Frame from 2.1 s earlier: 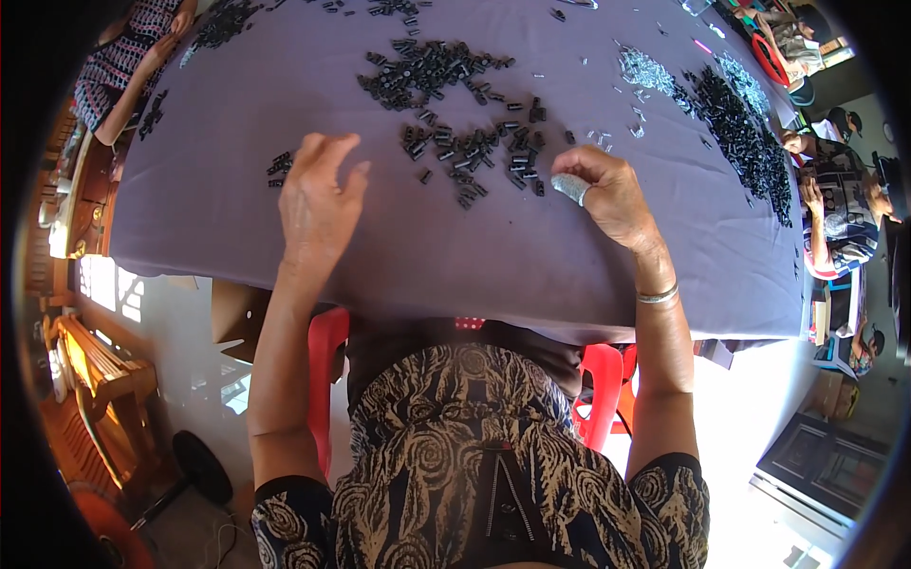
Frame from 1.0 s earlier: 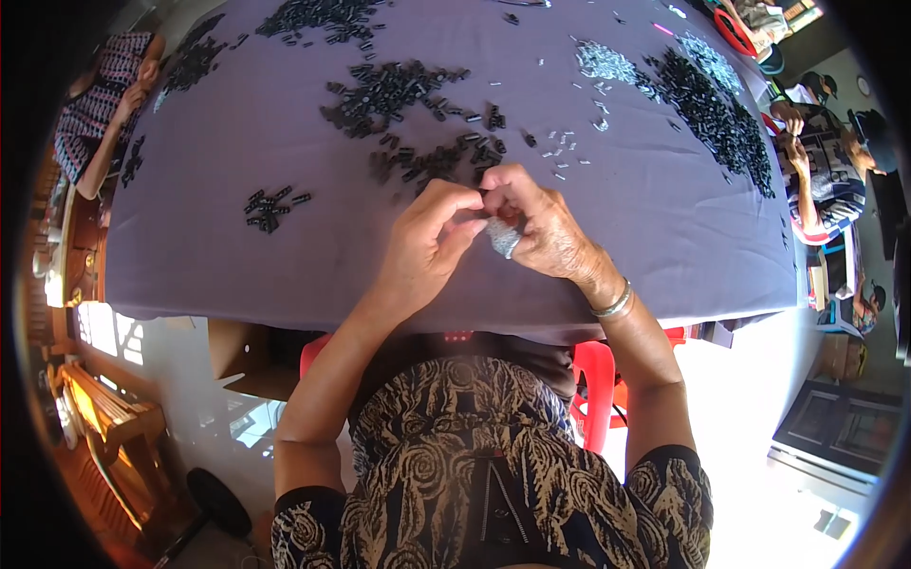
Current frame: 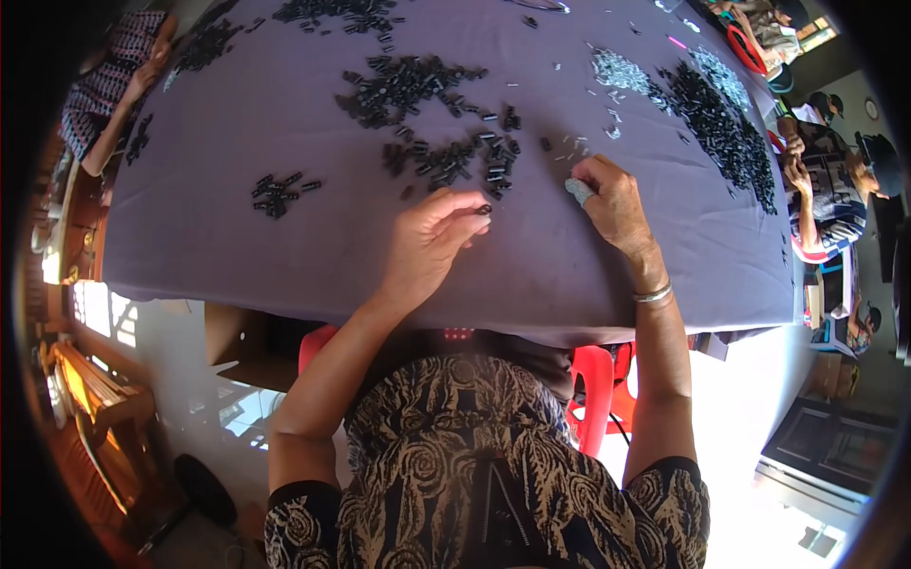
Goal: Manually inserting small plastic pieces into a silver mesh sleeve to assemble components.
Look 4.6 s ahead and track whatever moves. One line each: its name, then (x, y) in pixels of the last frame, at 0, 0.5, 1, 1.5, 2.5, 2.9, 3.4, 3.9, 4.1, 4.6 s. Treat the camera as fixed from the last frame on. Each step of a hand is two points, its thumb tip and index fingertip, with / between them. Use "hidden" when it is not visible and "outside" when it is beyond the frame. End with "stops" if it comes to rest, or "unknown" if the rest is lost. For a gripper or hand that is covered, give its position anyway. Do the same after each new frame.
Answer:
small black plastic piece: (484, 209) (478, 211) (475, 210) (477, 207) (477, 206) (477, 210) (405, 168) (417, 168) (438, 180) (467, 200)
left hand: (481, 221)/(487, 205) (478, 224)/(481, 203) (477, 221)/(478, 202) (475, 217)/(476, 202) (474, 217)/(475, 199) (476, 221)/(478, 202) (408, 179)/(405, 164) (417, 177)/(413, 162) (438, 192)/(437, 175) (467, 213)/(466, 195)
right hand: (578, 187)/(578, 179) (493, 204)/(493, 208) (497, 205)/(492, 210) (493, 177)/(491, 186) (494, 214)/(496, 220) (493, 208)/(490, 217) (502, 174)/(500, 176) (482, 203)/(473, 192) (484, 198)/(486, 189) (491, 184)/(487, 180)

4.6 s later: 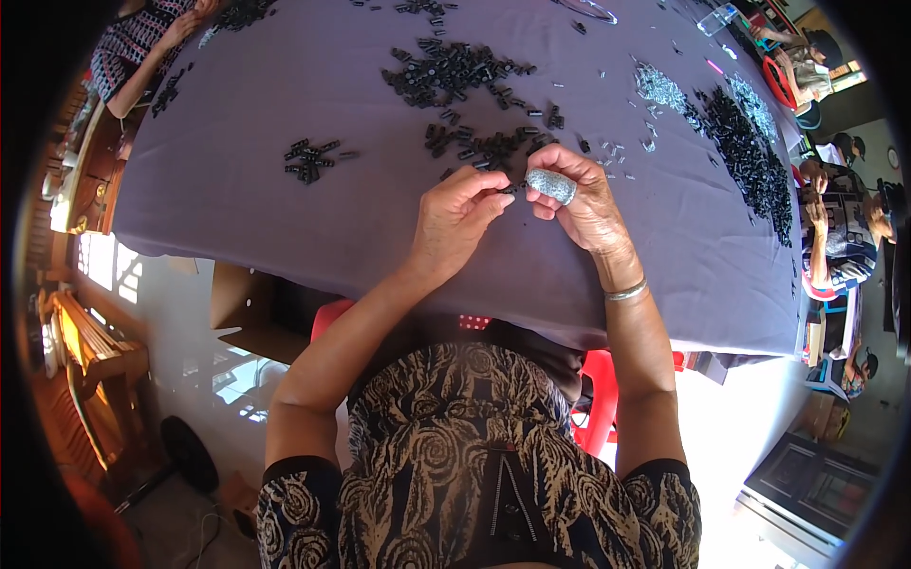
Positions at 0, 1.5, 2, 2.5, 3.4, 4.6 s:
small black plastic piece: (508, 189) (504, 182) (522, 190) hidden hidden (408, 165)
left hand: (507, 202)/(508, 184) (498, 194)/(501, 177) (516, 202)/(517, 183) (556, 202)/(555, 164) (578, 174)/(575, 176) (409, 174)/(405, 157)
right hand: (536, 176)/(532, 171) (541, 157)/(520, 167) (539, 164)/(531, 212) (533, 178)/(519, 205) (546, 172)/(529, 186) (578, 158)/(566, 185)

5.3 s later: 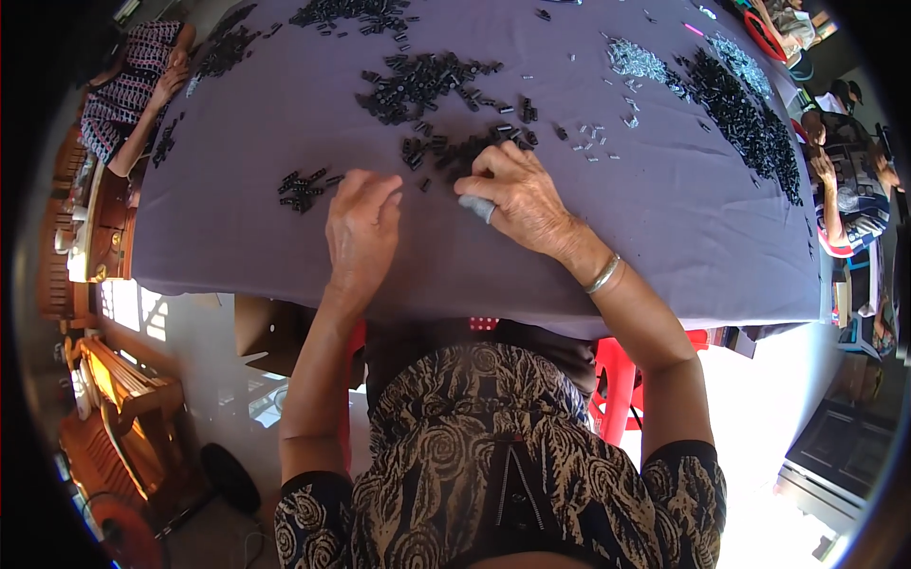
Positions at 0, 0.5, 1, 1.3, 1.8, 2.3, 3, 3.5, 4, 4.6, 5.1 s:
left hand: (391, 199)/(393, 181) (428, 190)/(430, 171) (447, 188)/(453, 172) (456, 182)/(462, 164) (442, 194)/(444, 169) (442, 193)/(447, 178) (429, 208)/(432, 181) (422, 226)/(420, 204) (424, 226)/(422, 205) (456, 213)/(460, 193) (517, 198)/(528, 180)
right hand: (480, 203)/(469, 191) (531, 157)/(522, 141) (527, 160)/(520, 146) (531, 163)/(521, 149) (503, 188)/(498, 175) (511, 174)/(518, 167) (603, 120)/(606, 116) (590, 159)/(589, 148) (577, 147)/(581, 146) (582, 135)/(578, 136) (584, 133)/(580, 129)

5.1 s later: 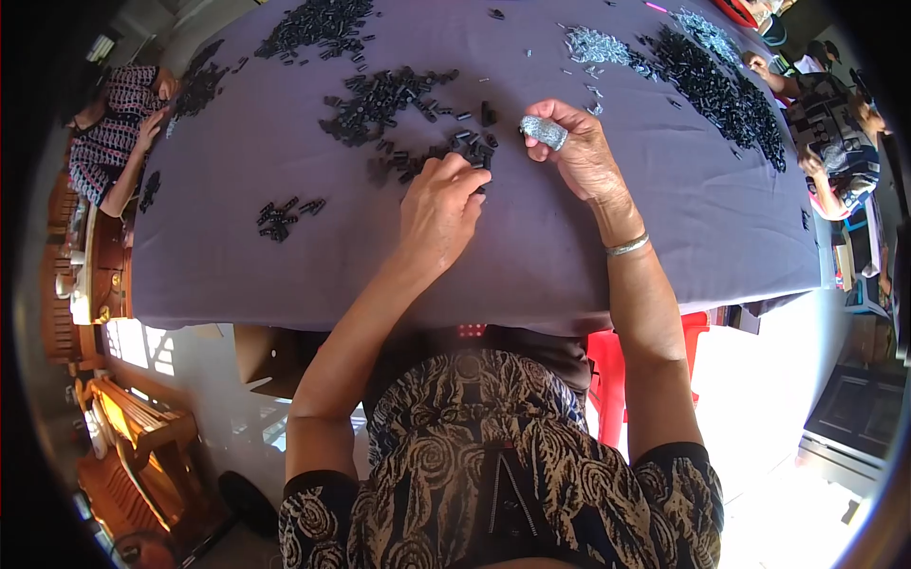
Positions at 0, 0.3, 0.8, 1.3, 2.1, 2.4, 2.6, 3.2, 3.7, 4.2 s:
small black plastic piece: hidden hidden (484, 179) (476, 180) (463, 182) (470, 177) (475, 177) (475, 176) (436, 181) (437, 196)
tiny silver metal spring: (521, 129) (522, 129) (524, 129) (512, 138) (477, 172) (477, 175) hidden hidden hidden hidden
left hand: (477, 197)/(484, 177) (475, 199)/(483, 184) (479, 191)/(481, 179) (451, 187)/(460, 186) (448, 182)/(451, 174) (458, 176)/(460, 170) (463, 176)/(464, 171) (463, 176)/(468, 175) (429, 190)/(440, 179) (428, 207)/(432, 192)
right hand: (534, 120)/(529, 117) (542, 118)/(540, 115) (538, 124)/(534, 118) (526, 136)/(519, 128) (494, 169)/(489, 161) (490, 178)/(485, 167) (489, 179)/(486, 168) (484, 185)/(486, 167) (449, 182)/(444, 168) (481, 205)/(479, 194)

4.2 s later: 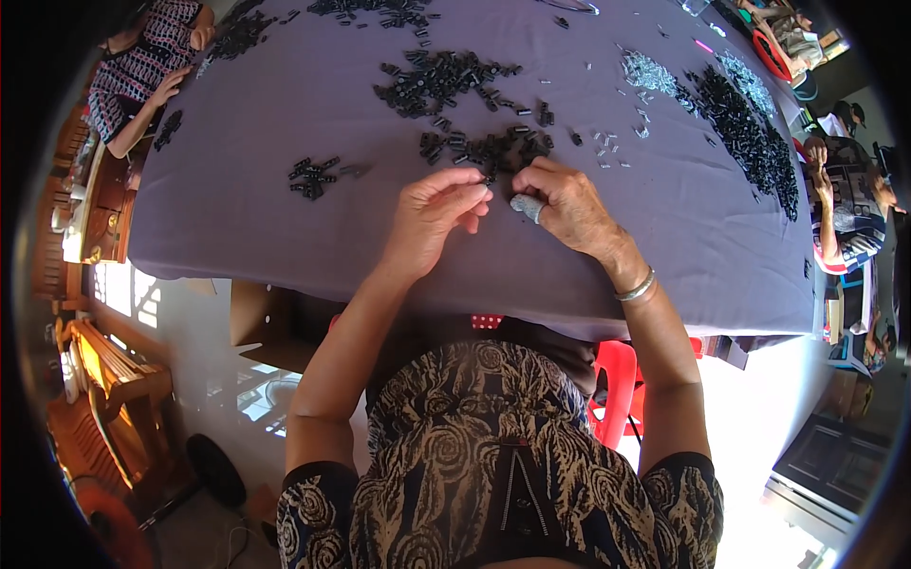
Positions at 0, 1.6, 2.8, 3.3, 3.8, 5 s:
small black plastic piece: (485, 181) (500, 192) (499, 184) hidden hidden hidden
left hand: (475, 189)/(481, 176) (499, 202)/(506, 190) (492, 194)/(495, 179) (496, 203)/(502, 182) (514, 202)/(519, 186) (500, 196)/(507, 178)
right hand: (523, 198)/(524, 187) (507, 185)/(507, 184) (515, 158)/(499, 212) (509, 176)/(505, 212) (502, 188)/(500, 219) (503, 176)/(509, 216)

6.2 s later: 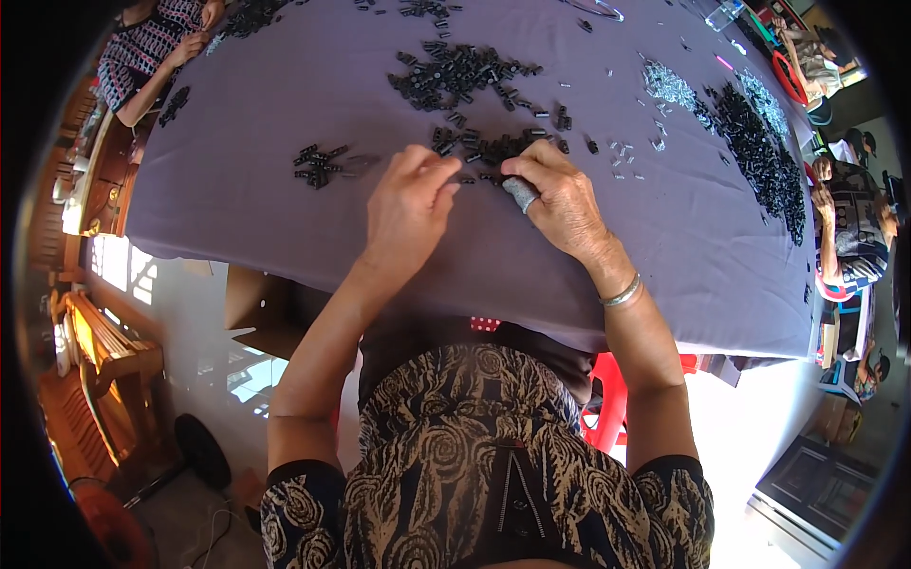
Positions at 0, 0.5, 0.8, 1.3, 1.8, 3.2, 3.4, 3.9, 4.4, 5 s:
small black plastic piece: hidden hidden hidden (498, 199) (492, 200) (510, 209) (507, 201) (500, 201) (482, 185) (471, 181)
left hand: (450, 185)/(453, 164) (470, 184)/(476, 172) (493, 180)/(497, 162) (500, 211)/(504, 184) (491, 208)/(494, 192) (509, 218)/(509, 197) (506, 212)/(504, 190) (500, 211)/(503, 190) (484, 198)/(486, 180) (475, 192)/(473, 175)
right hand: (519, 184)/(511, 170) (523, 193)/(523, 182) (526, 194)/(535, 189) (505, 201)/(510, 199) (618, 167)/(622, 157) (521, 206)/(528, 197) (521, 196)/(524, 193) (511, 202)/(511, 197) (545, 162)/(538, 151) (509, 179)/(500, 171)

